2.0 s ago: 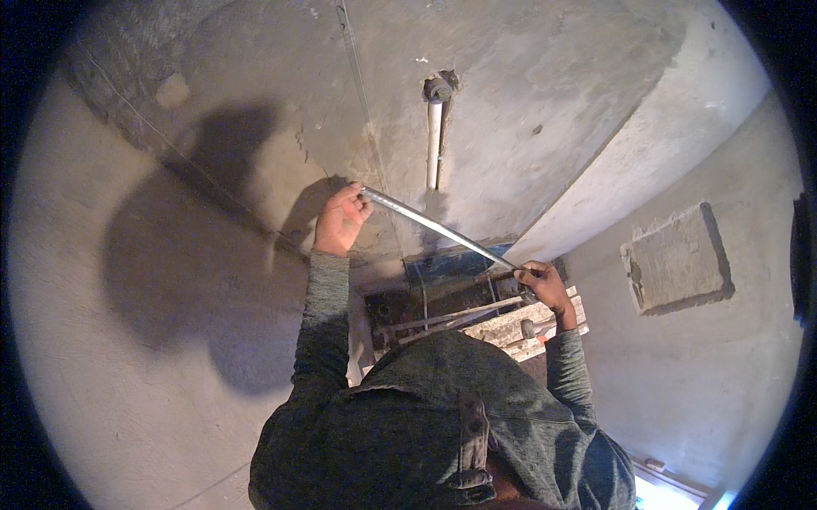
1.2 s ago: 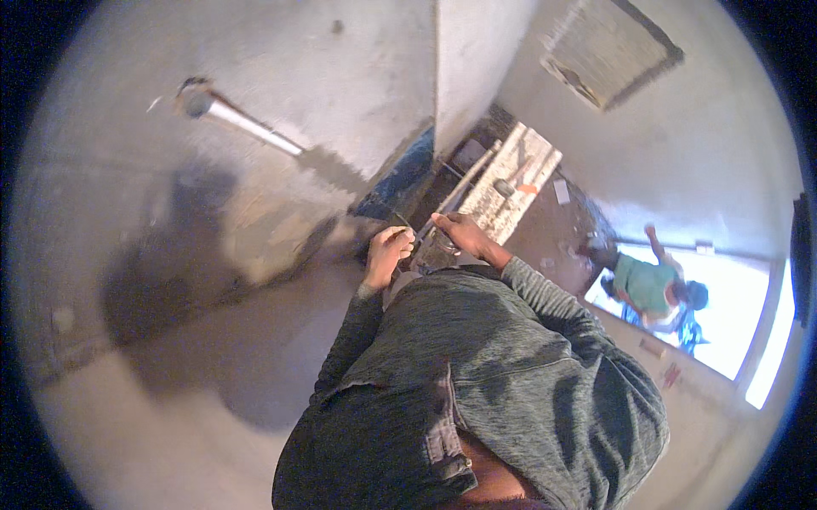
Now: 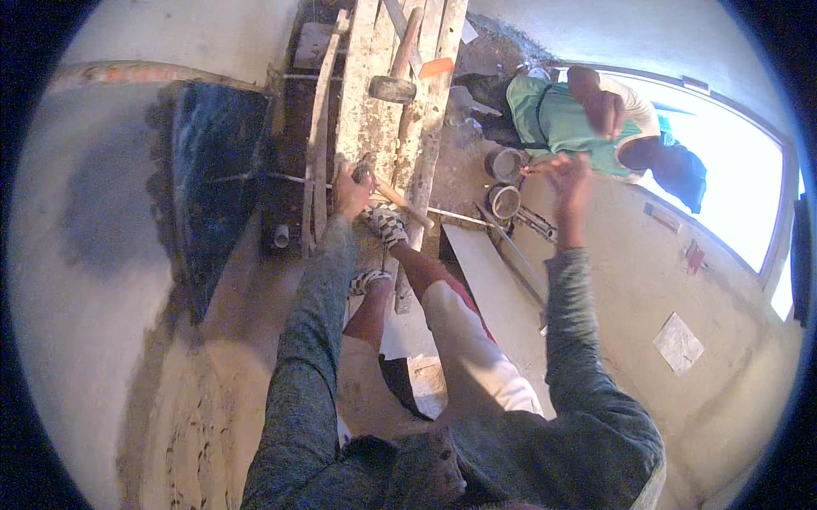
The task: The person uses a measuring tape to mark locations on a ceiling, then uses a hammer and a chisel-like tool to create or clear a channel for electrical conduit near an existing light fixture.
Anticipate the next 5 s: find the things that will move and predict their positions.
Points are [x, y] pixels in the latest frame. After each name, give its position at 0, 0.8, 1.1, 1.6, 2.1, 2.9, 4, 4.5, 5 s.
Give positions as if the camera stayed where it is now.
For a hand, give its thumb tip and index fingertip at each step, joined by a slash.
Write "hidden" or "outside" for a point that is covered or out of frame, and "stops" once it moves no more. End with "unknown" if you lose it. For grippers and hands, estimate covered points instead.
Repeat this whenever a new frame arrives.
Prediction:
red-cased tape measure: [361, 172] [395, 148] stops
wooden-handled ball-peen hammer: [401, 201] [420, 209] [420, 211] [452, 244] [322, 481] hidden hidden hidden hidden
left hand: [385, 179]/[374, 167] [403, 184]/[402, 174] [401, 189]/[399, 186] [405, 230]/[403, 224] outside unknown
right hand: [588, 170]/[577, 164] [635, 149]/[627, 136] [639, 150]/[634, 138] [503, 233]/[506, 221] [355, 470]/[353, 450] unknown

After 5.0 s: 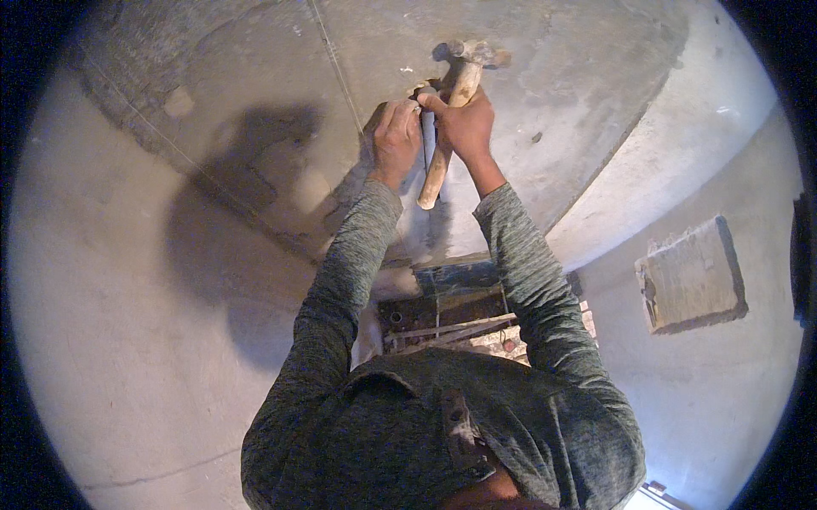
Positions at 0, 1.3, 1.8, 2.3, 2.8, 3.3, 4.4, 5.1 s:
wooden-handled ball-peen hammer: [454, 111] [486, 251] [473, 261] [466, 246] [451, 184] [450, 180] [433, 174] [431, 181]
small metal nail: [417, 111] hidden hidden [426, 130] hidden hidden hidden [423, 128]
left hand: [414, 113]/[415, 103] [418, 139]/[424, 129] [424, 136]/[428, 132] [424, 129]/[428, 124] [419, 128]/[421, 125] [414, 132]/[421, 125] [425, 136]/[424, 128] [426, 140]/[422, 128]
right hand: [425, 98]/[445, 95] [467, 238]/[479, 245] [455, 253]/[465, 253] [453, 248]/[464, 242] [444, 197]/[453, 186] [443, 191]/[451, 184] [434, 197]/[447, 187] [435, 202]/[447, 190]

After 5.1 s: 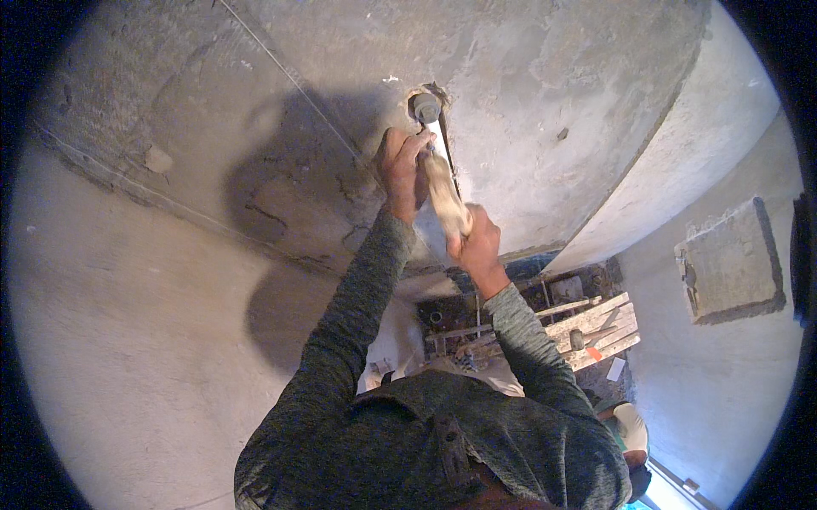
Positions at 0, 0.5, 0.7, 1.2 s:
wooden-handled ball-peen hammer: [446, 198] [451, 195] [445, 196] [500, 210]
right hand: [452, 221]/[464, 206] [450, 221]/[465, 203] [450, 218]/[463, 203] [486, 223]/[499, 216]

